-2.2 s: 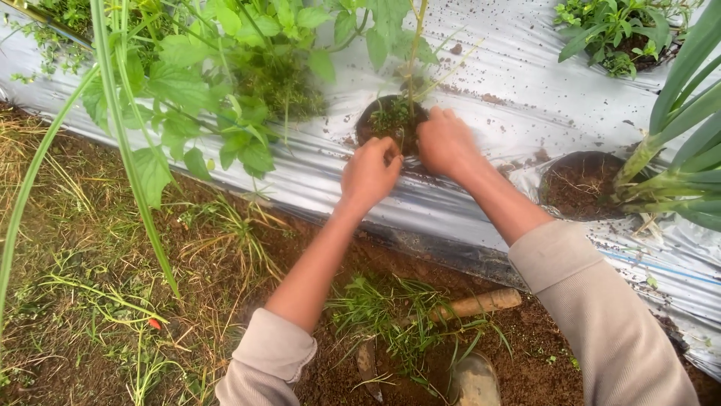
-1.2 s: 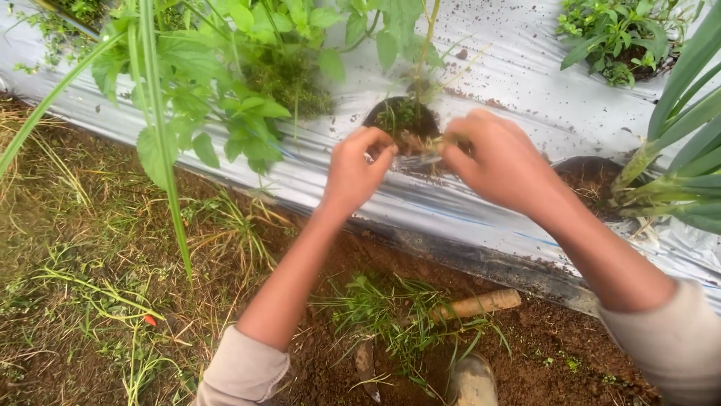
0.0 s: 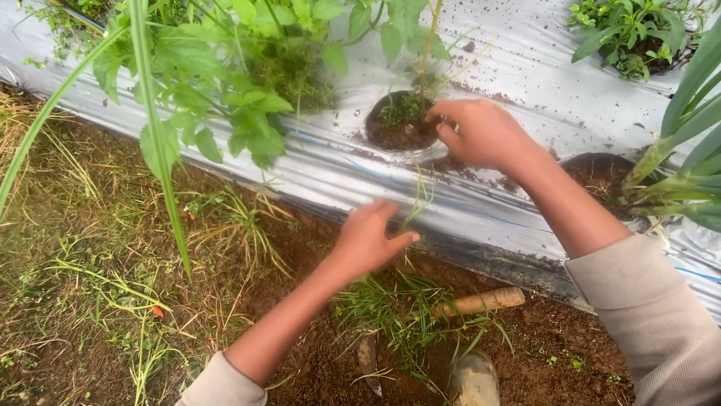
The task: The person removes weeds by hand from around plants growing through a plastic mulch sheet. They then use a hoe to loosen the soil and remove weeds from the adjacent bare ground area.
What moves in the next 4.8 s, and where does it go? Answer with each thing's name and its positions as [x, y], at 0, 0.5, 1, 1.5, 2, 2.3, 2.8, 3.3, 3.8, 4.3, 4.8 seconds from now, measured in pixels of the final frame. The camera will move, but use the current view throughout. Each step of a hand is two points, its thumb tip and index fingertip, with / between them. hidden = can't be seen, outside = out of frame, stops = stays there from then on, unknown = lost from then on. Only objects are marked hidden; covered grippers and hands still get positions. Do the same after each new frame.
thin grass weed: [419, 203] [433, 292] stops
small weed clump with soil on its roots: [400, 109] [400, 109] [414, 97] [411, 100] [410, 93] [406, 103] [398, 111] [394, 119] [401, 126] [395, 117] [414, 257]
left hand: [416, 239]/[405, 210] [382, 309]/[375, 298] [412, 137]/[418, 132] [396, 122]/[413, 111] [404, 111]/[404, 108] [400, 116]/[397, 116] [392, 120]/[388, 117] [381, 128]/[375, 124] [390, 137]/[382, 142] [379, 131]/[375, 150] [399, 271]/[384, 286]
right hand: [439, 132]/[429, 129] [441, 126]/[420, 117] [450, 115]/[436, 105] [450, 116]/[437, 106] [446, 114]/[436, 105] [447, 115]/[436, 108] [445, 118]/[434, 108] [446, 119]/[433, 108] [447, 120]/[433, 110] [450, 129]/[434, 113] [451, 133]/[426, 105]

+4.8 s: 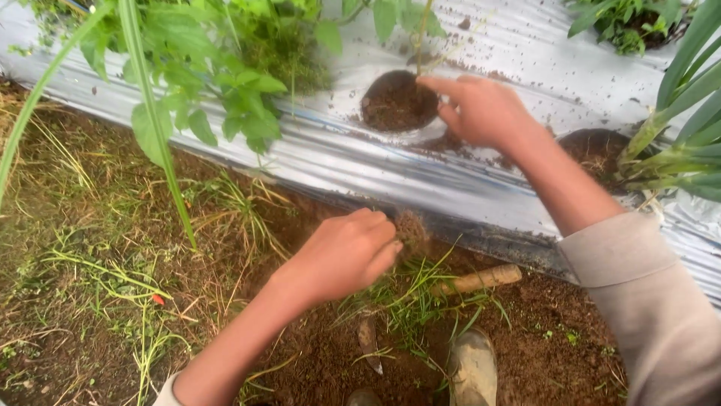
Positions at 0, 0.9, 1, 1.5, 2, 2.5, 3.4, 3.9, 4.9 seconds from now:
narrow-leaved weed sprig: [603, 14] [603, 14] [603, 14] [603, 14] [603, 14] [603, 14] outside outside outside
left hand: [393, 246]/[378, 261] [431, 286]/[445, 266] [436, 290]/[452, 267] [442, 313]/[463, 282] [460, 340]/[475, 313] [457, 353]/[463, 310] [450, 203]/[467, 142] [462, 190]/[476, 133] [460, 196]/[476, 142]
right hand: [444, 108]/[418, 81] [597, 259]/[581, 222] [582, 284]/[562, 250] [512, 288]/[496, 255] [480, 267]/[469, 231] [523, 161]/[532, 123] [569, 11]/outside [593, 5]/[578, 19] [608, 1]/[591, 24]

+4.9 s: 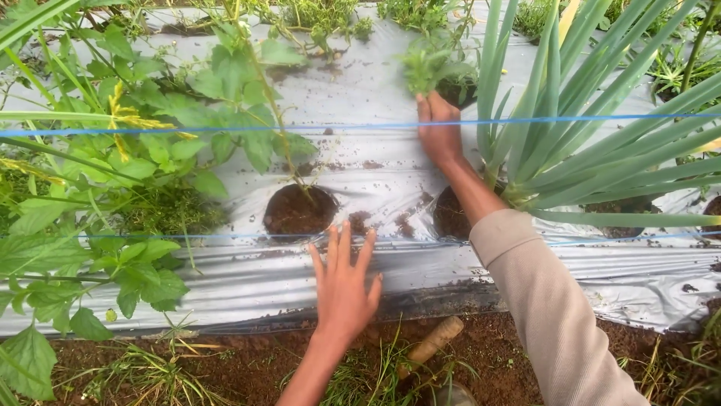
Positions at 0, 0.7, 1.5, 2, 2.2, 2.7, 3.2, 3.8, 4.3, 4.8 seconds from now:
narrow-leaved weed sprig: [421, 68] [331, 184] [331, 395] outside stops
bunch of broad-leaved weeds and tall grass: [73, 248] [73, 248] [73, 248] [73, 248] [73, 248] [73, 248] [39, 289] outside stops
left hand: [382, 276]/[374, 229] [361, 277]/[360, 232] [308, 282]/[309, 244] [302, 289]/[305, 252] [298, 286]/[296, 255] [189, 254]/[154, 232] [199, 304]/[184, 283] [37, 368]/outside unknown
right hand: [421, 97]/[418, 113] [362, 201]/[373, 208] [362, 393]/[352, 369] [407, 366]/[394, 352] [406, 363]/[394, 352] [360, 351]/[348, 330] [324, 351]/[315, 335] [89, 175]/[86, 134] [79, 326]/[91, 333] [163, 373]/[121, 374]

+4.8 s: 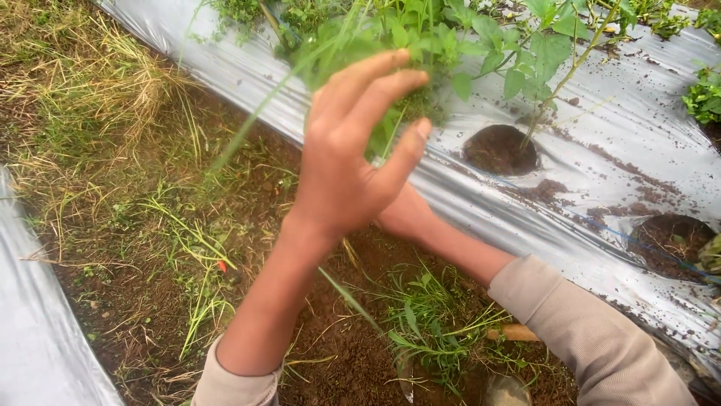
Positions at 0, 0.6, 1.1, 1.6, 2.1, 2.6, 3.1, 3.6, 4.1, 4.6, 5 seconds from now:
sickle with wooden handle: [482, 333] [482, 333] [482, 333] [482, 333] [482, 333] [482, 333] [482, 333] [485, 355] [490, 349] [490, 296] [480, 197]
bunch of broad-leaved weeds and tall grass: [360, 51] [370, 80] [371, 89] [368, 130] [373, 158] [376, 154] [358, 149] [357, 145] [357, 150] [340, 155] [347, 148]
left hand: [422, 122]/[426, 80] [372, 90]/[324, 42] [391, 105]/[372, 99] [375, 174]/[369, 156] [399, 207]/[391, 188] [395, 216]/[395, 200] [359, 190]/[363, 192] [362, 186]/[363, 193] [361, 187]/[359, 190] [348, 178]/[320, 163] [348, 178]/[344, 164]
right hand: [366, 192]/[347, 174] [376, 209]/[360, 190] [379, 203]/[373, 196] [396, 160]/[393, 136] [396, 188]/[398, 193] [396, 180]/[389, 181] [496, 307]/[491, 301] [511, 369]/[505, 345] [511, 370]/[519, 356] [554, 336]/[539, 291] [500, 270]/[499, 243]

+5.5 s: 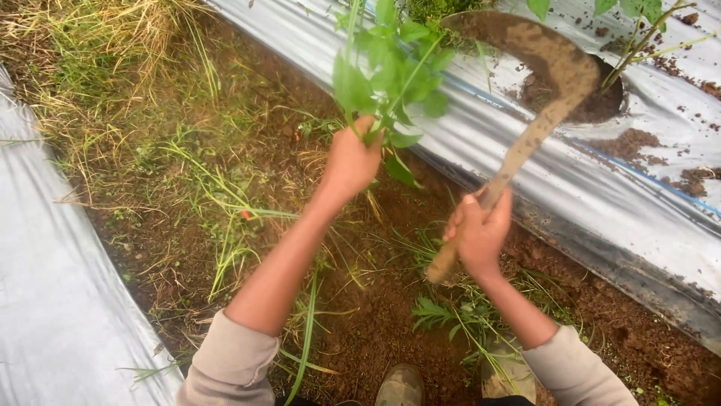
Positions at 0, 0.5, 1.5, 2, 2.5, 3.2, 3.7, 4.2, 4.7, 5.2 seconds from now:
sickle with wooden handle: [539, 130] [475, 149] [488, 184] [431, 223] [439, 201] [478, 172] [505, 137] [499, 133] [512, 144] [529, 155]
bunch of broad-leaved weeds and tall grass: [381, 90] [382, 103] [399, 139] [384, 138] [386, 140] [354, 183] [383, 210] stops
long grass stalk: hidden hidden hidden hidden hidden hidden [266, 60] [266, 60] [337, 91] [372, 144]
left hand: [377, 144]/[384, 139] [380, 152]/[397, 143] [388, 188]/[401, 181] [385, 150]/[400, 140] [390, 167]/[405, 165] [362, 202]/[361, 196] [343, 166]/[313, 100] [255, 93]/[289, 63] [348, 108]/[371, 129] [361, 210]/[375, 240]
right hand: [468, 196]/[473, 189] [436, 225]/[434, 215] [446, 253]/[445, 248] [428, 281]/[426, 277] [428, 254]/[429, 240] [457, 238]/[457, 235] [475, 207]/[478, 203] [472, 210]/[477, 209] [476, 221]/[478, 214] [478, 226]/[481, 221]

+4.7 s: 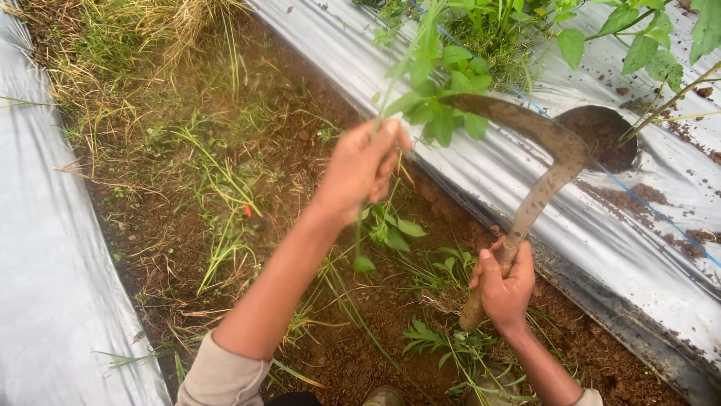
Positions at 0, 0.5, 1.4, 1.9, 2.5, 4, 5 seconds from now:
sickle with wooden handle: [550, 184] [564, 196] [495, 185] [497, 177] [494, 191] [553, 208] [519, 185]
long grass stalk: [385, 107] [400, 162] [406, 187] hidden hidden hidden hidden
broad-leaved weed stem: [442, 96] [442, 96] [442, 96] [445, 103] [440, 109] [444, 72] [444, 111]
left hand: [389, 125]/[408, 148] [377, 224]/[387, 257] [356, 242]/[374, 251] [448, 147]/[434, 142] [429, 145]/[425, 170] [449, 122]/[466, 81] [426, 132]/[424, 143]
right hand: [487, 252]/[491, 245] [489, 257]/[493, 253] [466, 241]/[468, 242] [467, 240]/[469, 239] [466, 251]/[465, 246] [500, 264]/[505, 265] [474, 235]/[479, 234]

